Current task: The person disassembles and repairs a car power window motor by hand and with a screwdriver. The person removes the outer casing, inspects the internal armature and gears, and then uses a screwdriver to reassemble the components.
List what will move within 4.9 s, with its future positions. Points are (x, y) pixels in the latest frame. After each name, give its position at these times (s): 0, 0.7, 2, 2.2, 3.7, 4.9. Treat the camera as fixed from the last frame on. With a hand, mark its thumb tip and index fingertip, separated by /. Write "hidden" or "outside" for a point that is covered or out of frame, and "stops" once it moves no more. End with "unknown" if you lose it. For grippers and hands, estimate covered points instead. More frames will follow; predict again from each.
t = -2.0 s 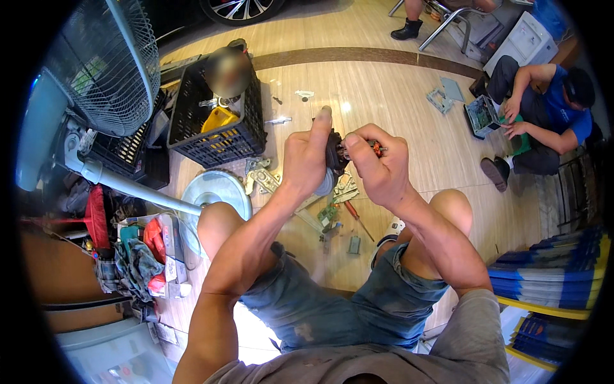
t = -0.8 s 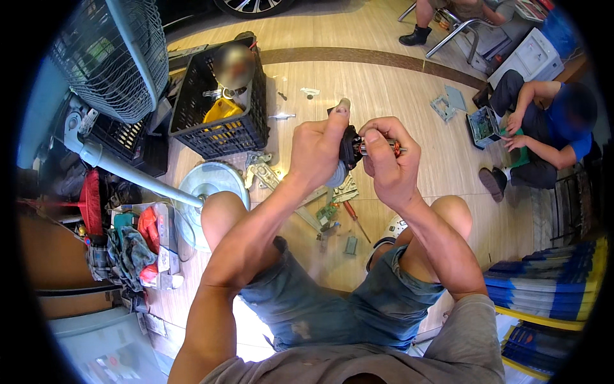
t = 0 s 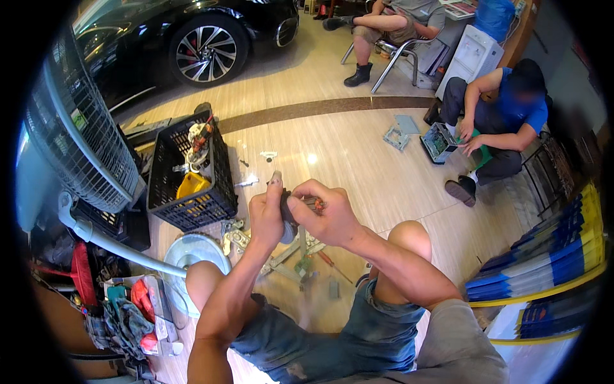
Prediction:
black window motor gearbox with armature: (289, 210) (279, 223) (290, 214) (289, 210) (266, 208) (274, 200)
grey metal motor casing: (334, 290) (334, 290) (334, 290) (334, 290) (334, 290) (333, 268)
left hand: (274, 175)/(287, 207) (271, 191)/(281, 218) (282, 178)/(284, 208) (282, 176)/(287, 207) (244, 180)/(263, 195) (259, 168)/(277, 189)
right hand: (293, 203)/(296, 199) (293, 226)/(296, 212) (311, 201)/(311, 192) (306, 204)/(307, 192) (316, 241)/(329, 244) (328, 258)/(328, 262)

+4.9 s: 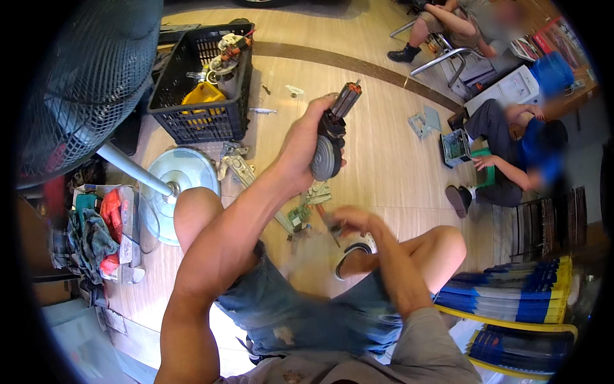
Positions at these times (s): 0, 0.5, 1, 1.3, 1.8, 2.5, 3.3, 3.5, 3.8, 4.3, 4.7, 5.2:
black window motor gearbox with armature: (332, 134) (341, 152) (356, 164) (370, 166) (368, 148) (353, 176) (368, 167) (368, 171) (368, 172) (362, 164) (365, 170) (358, 169)
grey metal motor casing: (335, 227) (430, 124) (442, 124) (452, 126) (474, 134) (496, 159) (486, 164) (481, 168) (472, 169) (437, 157) (449, 167) (437, 164)
left hand: (330, 94)/(339, 125) (345, 121)/(349, 139) (358, 126)/(364, 157) (373, 133)/(378, 161) (359, 144)/(365, 140) (314, 163)/(363, 167) (365, 153)/(366, 165) (371, 157)/(366, 167) (371, 157)/(365, 171) (366, 141)/(369, 161) (368, 154)/(369, 164) (352, 131)/(370, 149)
right hand: (333, 215)/(329, 218) (440, 117)/(419, 107) (454, 127)/(435, 103) (465, 134)/(450, 102) (472, 153)/(475, 107) (473, 180)/(469, 120) (459, 192)/(465, 136) (452, 194)/(462, 139) (451, 194)/(456, 142) (437, 185)/(442, 135) (403, 202)/(418, 131) (384, 194)/(397, 139)

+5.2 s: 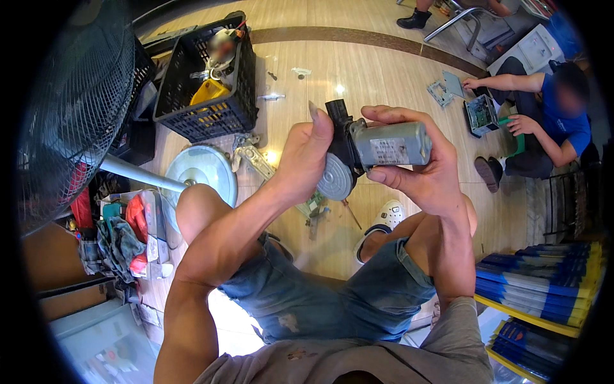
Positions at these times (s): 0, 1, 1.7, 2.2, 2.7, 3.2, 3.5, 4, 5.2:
black window motor gearbox with armature: (341, 152) (339, 151) (343, 147) (343, 159) (345, 170) (349, 179) (347, 174) (343, 172) (341, 173)
grey metal motor casing: (391, 145) (389, 135) (393, 133) (387, 154) (366, 168) (369, 179) (368, 175) (362, 172) (357, 172)
left hand: (320, 112)/(359, 127) (326, 99)/(357, 132) (333, 95)/(356, 136) (355, 116)/(348, 153) (362, 141)/(344, 163) (365, 151)/(344, 170) (357, 142)/(345, 163) (358, 143)/(334, 163) (353, 144)/(334, 159)
right hand: (369, 180)/(379, 113) (364, 161)/(388, 105) (367, 158)/(387, 106) (373, 164)/(370, 152) (369, 176)/(376, 164) (377, 182)/(379, 171) (374, 177)/(377, 164) (366, 175)/(373, 164) (363, 173)/(369, 164)

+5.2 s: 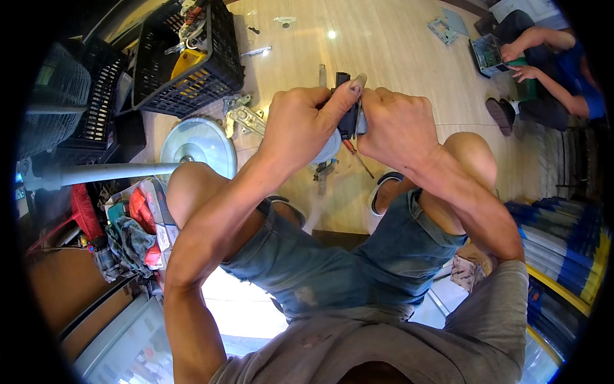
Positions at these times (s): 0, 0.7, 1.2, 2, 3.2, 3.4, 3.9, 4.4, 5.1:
black window motor gearbox with armature: (342, 125) (347, 121) (337, 115) (325, 100) (284, 78) (278, 81) (280, 66) (297, 52) (286, 57)
grey metal motor casing: (362, 121) (365, 119) (356, 112) (386, 105) (338, 140) (344, 140) (350, 108) (367, 77) (339, 80)
left hand: (353, 90)/(333, 109) (363, 85)/(338, 106) (353, 78)/(334, 98) (303, 41)/(329, 88) (227, 31)/(301, 66) (206, 32)/(293, 64) (238, 29)/(295, 64) (260, 29)/(313, 50) (258, 36)/(317, 54)
right hand: (369, 122)/(375, 111) (372, 121)/(375, 107) (368, 115)/(370, 105) (364, 134)/(362, 75) (309, 125)/(329, 74) (307, 131)/(329, 77) (307, 112)/(327, 64) (317, 87)/(337, 50) (301, 109)/(309, 57)

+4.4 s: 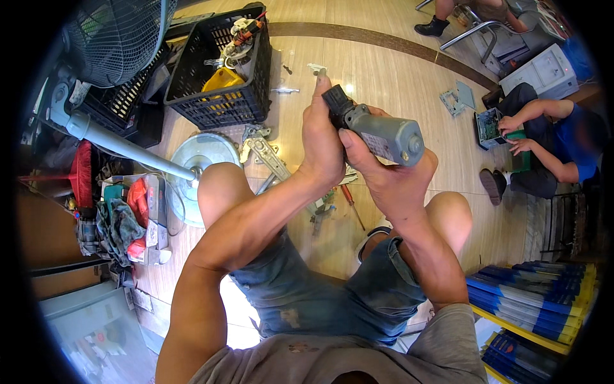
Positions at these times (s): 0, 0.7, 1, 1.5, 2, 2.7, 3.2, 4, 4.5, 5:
black window motor gearbox with armature: (341, 106) (331, 107) (330, 107) (328, 107) (327, 109) (328, 113) (340, 111) (347, 134) (307, 140) (288, 141)
grey metal motor casing: (388, 137) (367, 135) (364, 139) (357, 148) (354, 160) (356, 165) (388, 145) (389, 101) (341, 105) (290, 112)
left hand: (317, 78)/(350, 107) (311, 83)/(354, 111) (313, 82)/(345, 110) (317, 78)/(338, 112) (316, 75)/(343, 112) (319, 81)/(341, 113) (319, 81)/(350, 111) (339, 75)/(361, 99) (283, 64)/(316, 85) (264, 68)/(299, 88)
right hand: (350, 137)/(370, 112) (333, 150)/(350, 113) (331, 147)/(352, 115) (329, 148)/(354, 108) (328, 154)/(355, 111) (328, 158)/(355, 116) (340, 152)/(359, 122) (357, 117)/(353, 120) (373, 101)/(368, 98) (344, 217)/(350, 210)

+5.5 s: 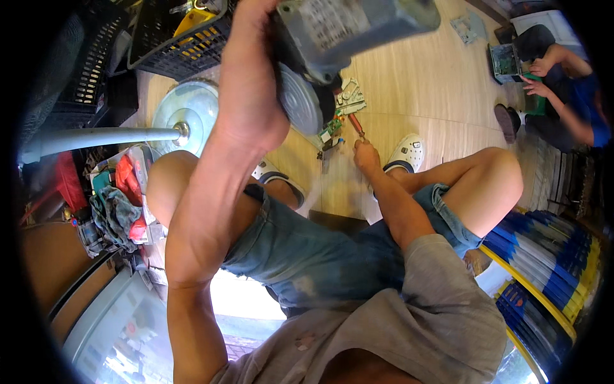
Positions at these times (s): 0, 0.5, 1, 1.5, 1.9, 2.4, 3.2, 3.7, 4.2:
black window motor gearbox with armature: (302, 88) (353, 76) (400, 101) (397, 96) (397, 96) (392, 99) (379, 93) (387, 97) (392, 91)
grey metal motor casing: (355, 24) (422, 54) (459, 99) (450, 97) (450, 96) (445, 99) (426, 97) (435, 100) (440, 92)
small screw: hidden hidden (462, 69) (427, 63) (424, 63) (417, 66) (410, 66) (411, 66) (412, 59)
left hand: outside outside/(380, 30) (397, 22)/(401, 94) (403, 30)/(398, 86) (406, 29)/(400, 85) (397, 31)/(394, 86) (370, 27)/(392, 64) (388, 32)/(391, 83) (396, 24)/(391, 82)
right hand: (354, 149)/(358, 147) (382, 58)/(382, 62) (480, 69)/(466, 55) (443, 60)/(430, 56) (441, 65)/(429, 58) (434, 65)/(423, 57) (423, 70)/(411, 56) (422, 72)/(422, 64) (432, 62)/(425, 44)

